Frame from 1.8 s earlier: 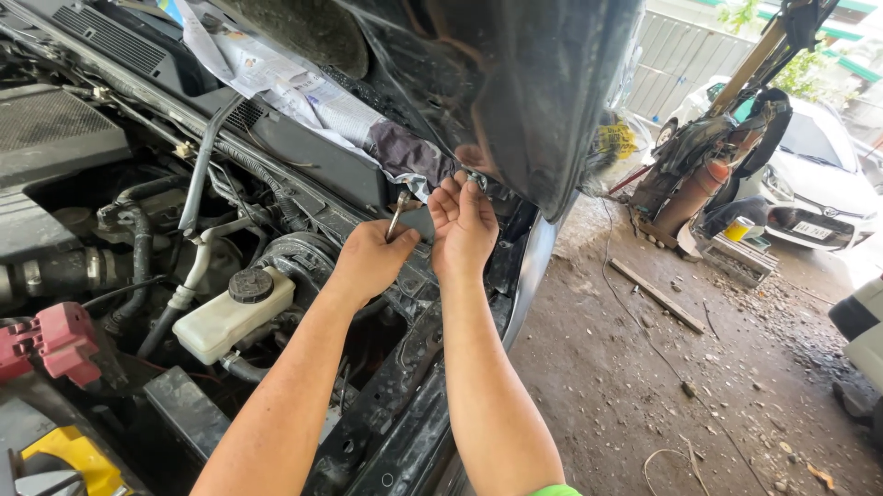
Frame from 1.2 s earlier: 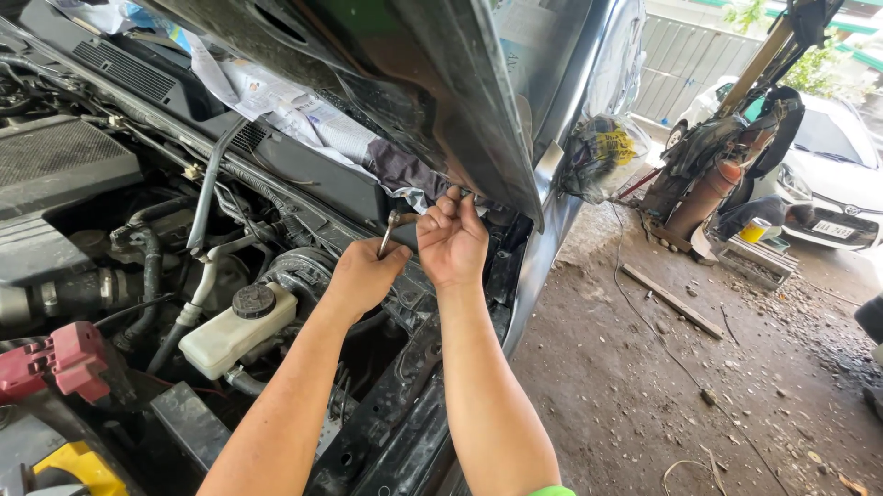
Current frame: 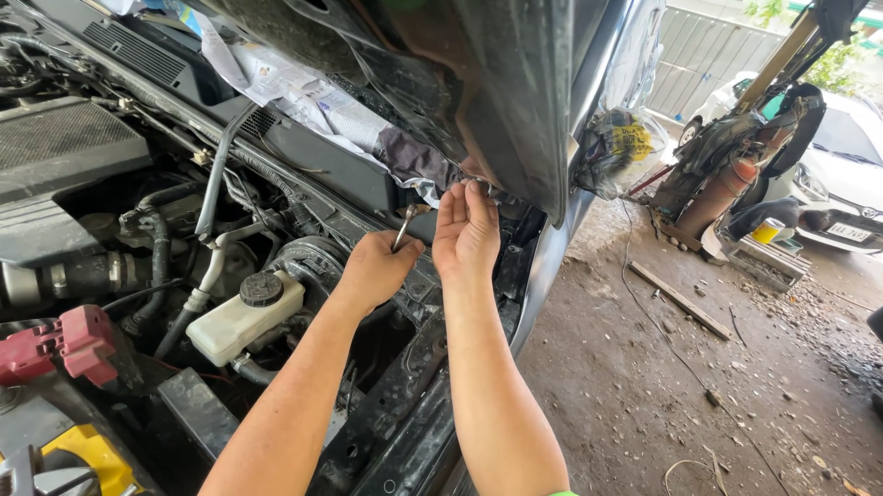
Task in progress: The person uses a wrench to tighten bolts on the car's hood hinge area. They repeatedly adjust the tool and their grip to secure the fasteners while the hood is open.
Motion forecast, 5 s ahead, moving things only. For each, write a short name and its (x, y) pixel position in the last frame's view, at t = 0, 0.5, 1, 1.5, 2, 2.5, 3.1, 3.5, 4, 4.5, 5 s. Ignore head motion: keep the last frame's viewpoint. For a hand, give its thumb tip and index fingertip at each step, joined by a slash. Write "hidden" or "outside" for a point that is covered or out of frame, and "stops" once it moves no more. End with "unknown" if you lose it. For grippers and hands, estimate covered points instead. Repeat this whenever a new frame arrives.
small metal wrench: (402, 231) (401, 229) (389, 188) (376, 186) (380, 204) (379, 211) (381, 213) stops
left hand: (419, 245)/(416, 254) (418, 243)/(414, 257) (406, 199)/(405, 210) (393, 198)/(396, 205) (397, 217)/(405, 213) (399, 222)/(408, 215) (399, 226)/(403, 238) (400, 229)/(403, 240) stops
right hand: (472, 187)/(479, 184) (469, 191)/(474, 188) (451, 183)/(450, 179) (478, 179)/(476, 174) (487, 179)/(486, 174) (487, 181)/(474, 176) (491, 184)/(475, 179) (488, 181)/(469, 176) (491, 180)/(469, 174) (475, 187)/(464, 174) (460, 200)/(466, 177)

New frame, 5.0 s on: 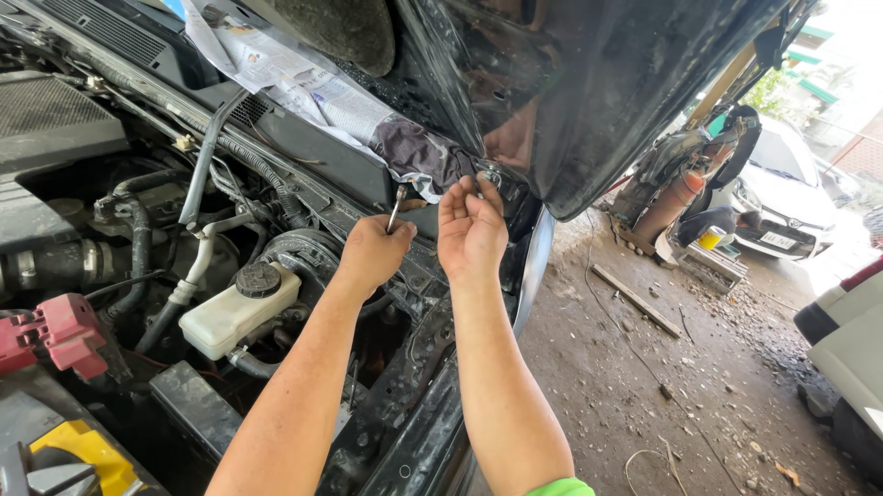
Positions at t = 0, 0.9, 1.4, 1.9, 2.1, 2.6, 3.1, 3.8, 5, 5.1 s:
small metal wrench: (395, 212) (397, 213) (397, 212) (394, 206) (401, 200) (422, 209) (413, 197) stops
left hand: (412, 226)/(409, 239) (414, 226)/(409, 236) (414, 226)/(409, 238) (404, 216)/(406, 221) (401, 215)/(405, 215) (408, 219)/(402, 220) (400, 211)/(394, 216) stops
right hand: (470, 197)/(476, 175) (474, 183)/(471, 169) (496, 175)/(476, 170) (477, 174)/(459, 178) (406, 203)/(396, 204) (457, 188)/(446, 187) (499, 172)/(477, 164) (497, 172)/(481, 166) (490, 175)/(481, 167) (487, 174)/(481, 166)

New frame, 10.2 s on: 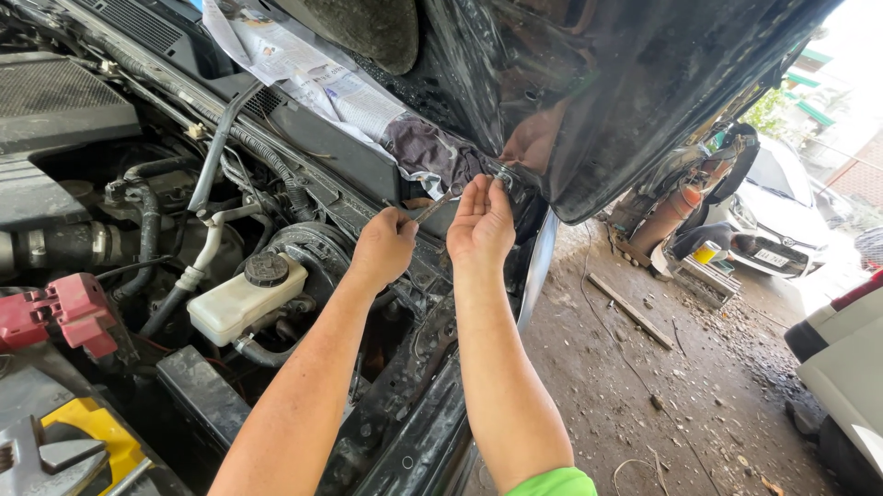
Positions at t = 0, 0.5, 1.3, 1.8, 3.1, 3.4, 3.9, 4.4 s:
left hand: (414, 224)/(410, 228) (414, 224)/(410, 227) (415, 225)/(409, 229) (415, 225)/(410, 228) (417, 227)/(410, 230) (417, 226)/(411, 228) (419, 227)/(412, 231) (418, 216)/(417, 210)
right hand: (501, 181)/(494, 180) (496, 180)/(496, 178) (502, 179)/(499, 181) (504, 180)/(497, 181) (512, 181)/(491, 175) (507, 180)/(494, 175) (510, 175)/(492, 177) (442, 203)/(432, 207)

